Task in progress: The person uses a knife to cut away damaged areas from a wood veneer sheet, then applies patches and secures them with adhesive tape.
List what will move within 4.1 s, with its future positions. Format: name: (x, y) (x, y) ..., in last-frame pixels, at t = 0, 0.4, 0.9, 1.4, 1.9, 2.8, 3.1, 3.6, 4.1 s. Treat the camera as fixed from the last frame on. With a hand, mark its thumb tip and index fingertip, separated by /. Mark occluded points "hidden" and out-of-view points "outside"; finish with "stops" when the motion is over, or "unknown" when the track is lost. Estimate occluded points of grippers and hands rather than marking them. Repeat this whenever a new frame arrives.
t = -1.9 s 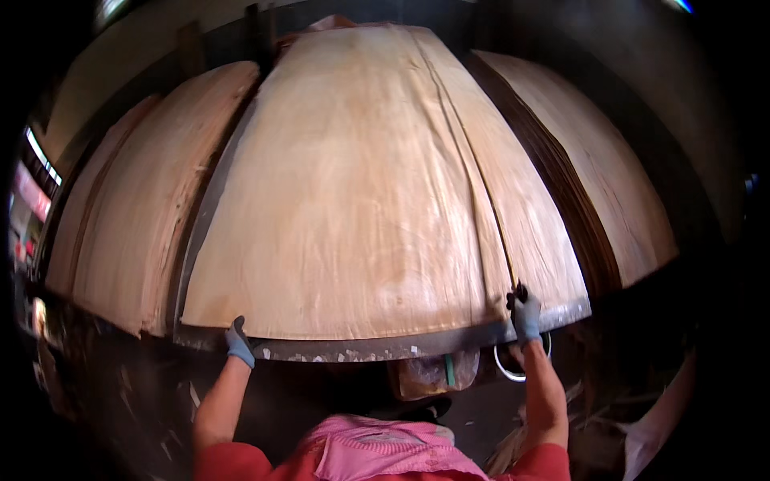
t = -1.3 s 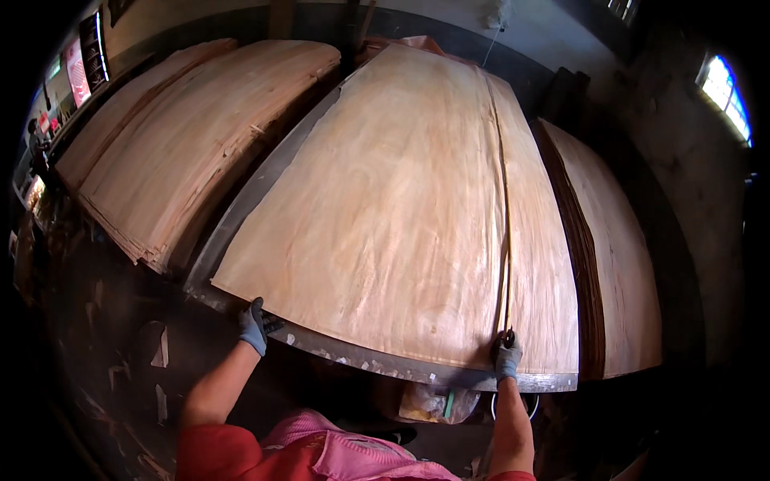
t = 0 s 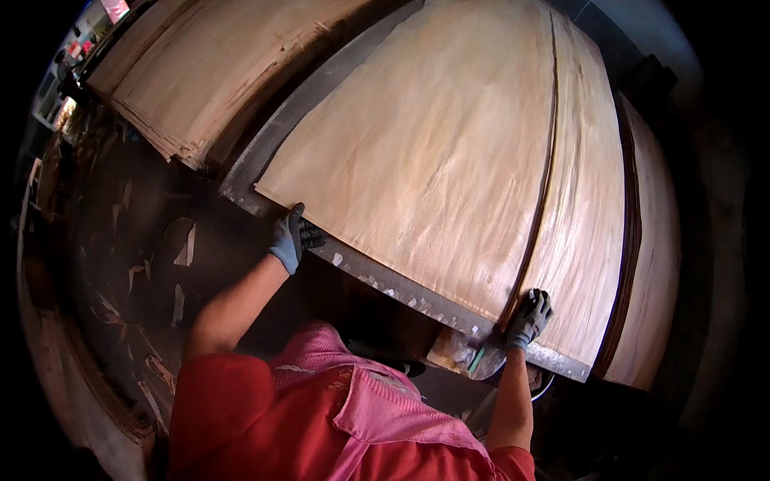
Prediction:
large pale veneer sheet: (469, 144) (491, 141) (475, 226) stops
long bamboo stick: (549, 168) (554, 165) (557, 163) (564, 163) (573, 167) (599, 188) (562, 167) (507, 248) (507, 248)
left hand: (300, 205)/(310, 212) (252, 193)/(274, 200) (379, 223)/(380, 183) unknown
right hand: (532, 297)/(536, 292) (529, 301)/(535, 294) (527, 300)/(533, 295) (528, 287)/(537, 283) (533, 284)/(526, 280) (551, 288)/(548, 286) (518, 272)/(515, 273) (494, 365)/(493, 357) (466, 384)/(472, 379)

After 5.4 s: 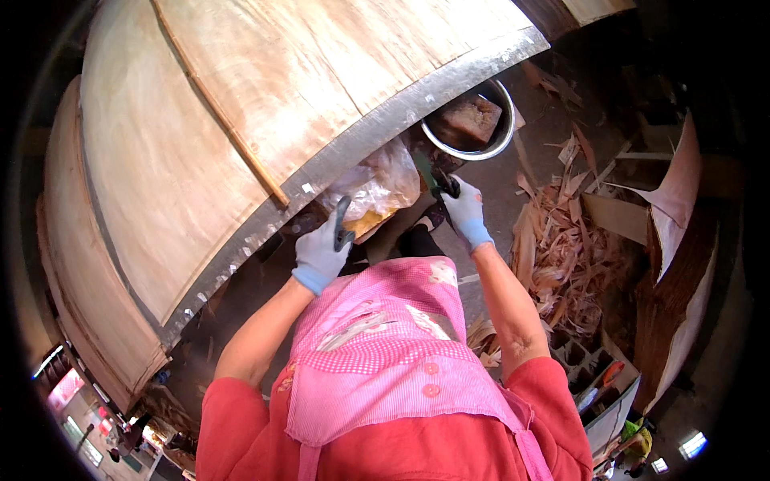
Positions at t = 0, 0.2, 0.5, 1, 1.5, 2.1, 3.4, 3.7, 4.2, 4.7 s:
clear plastic bag: (375, 183) (376, 183) (366, 199) (362, 196) (362, 202) (363, 206) (359, 191) (364, 189) (356, 188) (348, 187)
left hand: (350, 236)/(342, 206) (350, 219)/(346, 196) (340, 237)/(339, 227) (334, 244)/(334, 226) (329, 247)/(321, 228) (328, 245)/(324, 238) (344, 223)/(336, 213) (333, 207)/(329, 208) (323, 214)/(311, 211) (308, 222)/(311, 213)
right hand: (441, 192)/(444, 181) (438, 177)/(443, 161) (417, 209)/(413, 196) (370, 231)/(367, 205) (390, 229)/(389, 193) (396, 227)/(381, 190) (376, 199)/(358, 184) (405, 236)/(382, 219) (382, 216)/(375, 192) (366, 219)/(361, 200)

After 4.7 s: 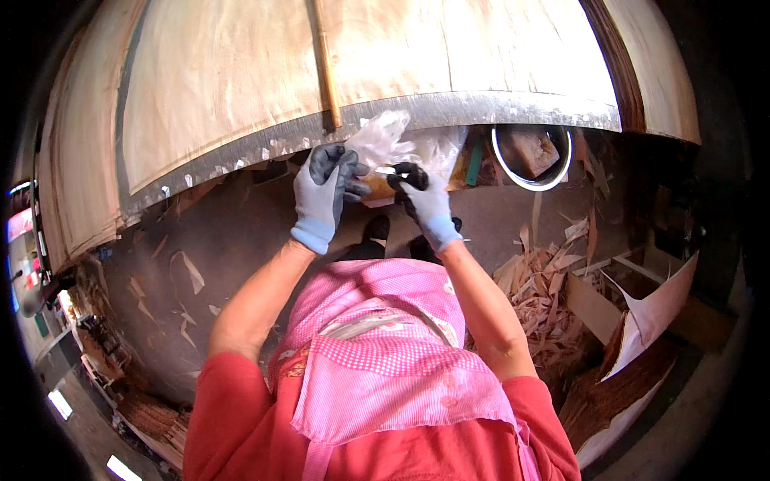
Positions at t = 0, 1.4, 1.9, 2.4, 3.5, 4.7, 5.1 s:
clear plastic bag: (403, 144) (420, 155) (407, 154) (407, 154) (423, 164) (430, 178) (430, 178)
white tape strip: (387, 171) (432, 239) (473, 271) (436, 265) (443, 265) (449, 250) (424, 279)
left hand: (346, 156)/(351, 150) (406, 186)/(407, 150) (407, 216)/(423, 224) (345, 183)/(370, 181) (379, 164)/(393, 169) (414, 300)/(409, 292) (400, 278)/(398, 266)
right hand: (393, 186)/(397, 167) (495, 352)/(483, 353) (602, 423)/(587, 428) (526, 281)/(524, 277) (474, 322)/(462, 306) (457, 294)/(449, 273) (461, 294)/(453, 287)

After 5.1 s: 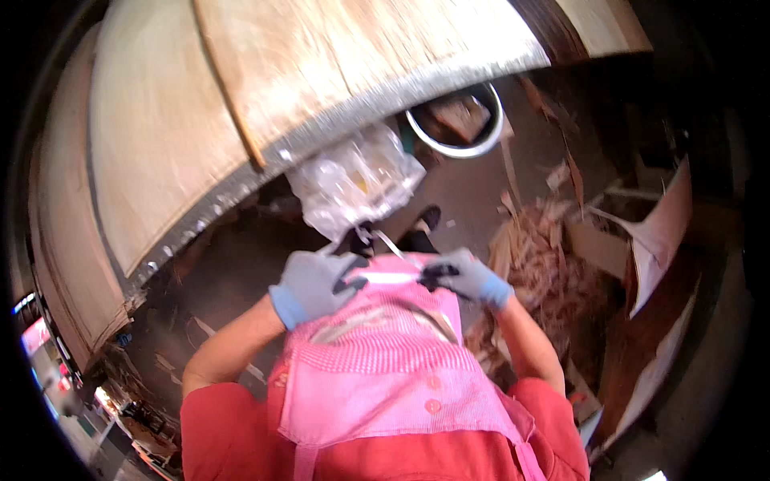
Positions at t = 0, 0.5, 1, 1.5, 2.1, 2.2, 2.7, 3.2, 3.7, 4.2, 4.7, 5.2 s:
white tape strip: (387, 275) (405, 245) (424, 213) (442, 181) (474, 130) (475, 132) (435, 128) (352, 161) (298, 207) (353, 312) (525, 221) (547, 169)
small dark knife: hidden hidden hidden (469, 196) (514, 170) (491, 155) (476, 133) (475, 132) (479, 130) (492, 183) (504, 260) (557, 183)
left hand: (359, 281)/(356, 271) (362, 258)/(362, 217) (419, 189)/(421, 178) (431, 165)/(428, 176) (443, 123)/(433, 120) (445, 123)/(435, 120) (406, 130)/(398, 124) (220, 217)/(218, 221) (191, 289)/(191, 292) (343, 315)/(338, 311) (512, 231)/(512, 171) (541, 193)/(535, 193)
right hand: (432, 280)/(423, 275) (443, 226)/(437, 203) (450, 199)/(438, 161) (465, 198)/(459, 190) (533, 159)/(528, 152) (509, 151)/(504, 143) (477, 136)/(479, 126) (481, 135)/(480, 128) (487, 127)/(483, 125) (428, 270)/(406, 235) (498, 260)/(491, 258) (547, 184)/(543, 183)

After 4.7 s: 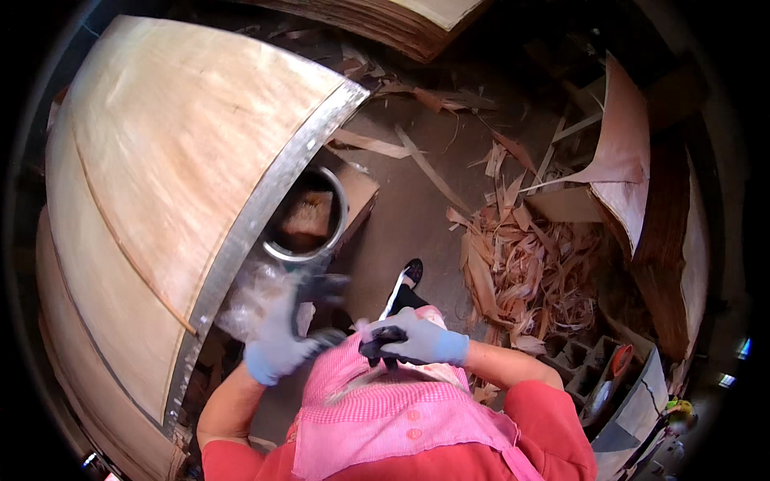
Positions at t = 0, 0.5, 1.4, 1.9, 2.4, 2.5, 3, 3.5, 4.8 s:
white tape strip: (393, 295) (416, 211) (380, 233) (460, 137) (486, 115) (475, 108) (426, 101) (405, 83) (243, 3)
small dark knife: (383, 343) (433, 219) (406, 186) (560, 189) (608, 193) (605, 188) (613, 193) hidden outside
pinkish tapered veneer piece: (621, 162) (621, 162) (621, 162) (621, 162) (622, 140) (624, 131) (624, 126) (611, 56) outside
left hand: (347, 337)/(334, 274) (412, 246)/(411, 247) (374, 257)/(377, 257) (491, 173)/(483, 163) (483, 133)/(481, 140) (474, 123)/(473, 131) (443, 111)/(445, 121) (399, 93)/(404, 96) (241, 2)/(246, 1)
right hand: (373, 348)/(370, 346) (417, 232)/(414, 232) (382, 205)/(383, 218) (493, 159)/(488, 156) (602, 185)/(608, 186) (597, 179)/(606, 193) (597, 178)/(603, 176) (550, 76)/(549, 82) outside

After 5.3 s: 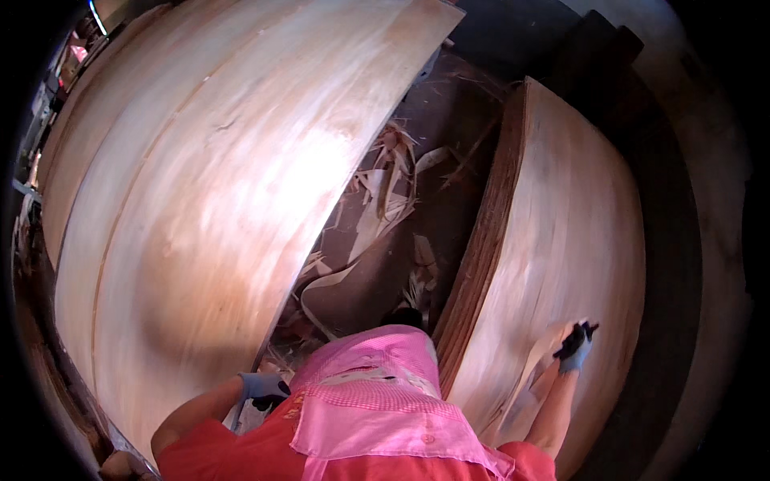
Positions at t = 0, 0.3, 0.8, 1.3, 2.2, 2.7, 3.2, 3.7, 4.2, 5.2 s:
white tape strip: (281, 402) (276, 377) (269, 330) (310, 256) hidden hidden hidden hidden hidden hidden
small dark knife: (586, 332) (583, 137) (314, 79) (275, 64) (227, 70) (273, 37) (277, 40) (290, 80) (240, 76) (224, 99)
pinkish tapered veneer piece: (539, 361) (599, 157) (300, 19) (231, 42) (198, 59) (250, 60) (302, 120) (275, 92) (216, 97) (203, 112)
left hand: (285, 401)/(282, 405) (305, 373)/(297, 371) (326, 307)/(319, 299) (349, 259)/(331, 258) (267, 154)/(256, 161) (253, 161)/(256, 157) (226, 197)/(228, 194) (216, 177)/(214, 179) (192, 158)/(173, 151) (199, 156)/(172, 161)
right hand: (578, 323)/(581, 319) (572, 141)/(577, 129) (323, 74)/(296, 74) (279, 64)/(263, 65) (228, 74)/(218, 79) (274, 44)/(260, 40) (274, 49)/(263, 53) (295, 84)/(294, 85) (246, 80)/(247, 77) (232, 95)/(222, 98)

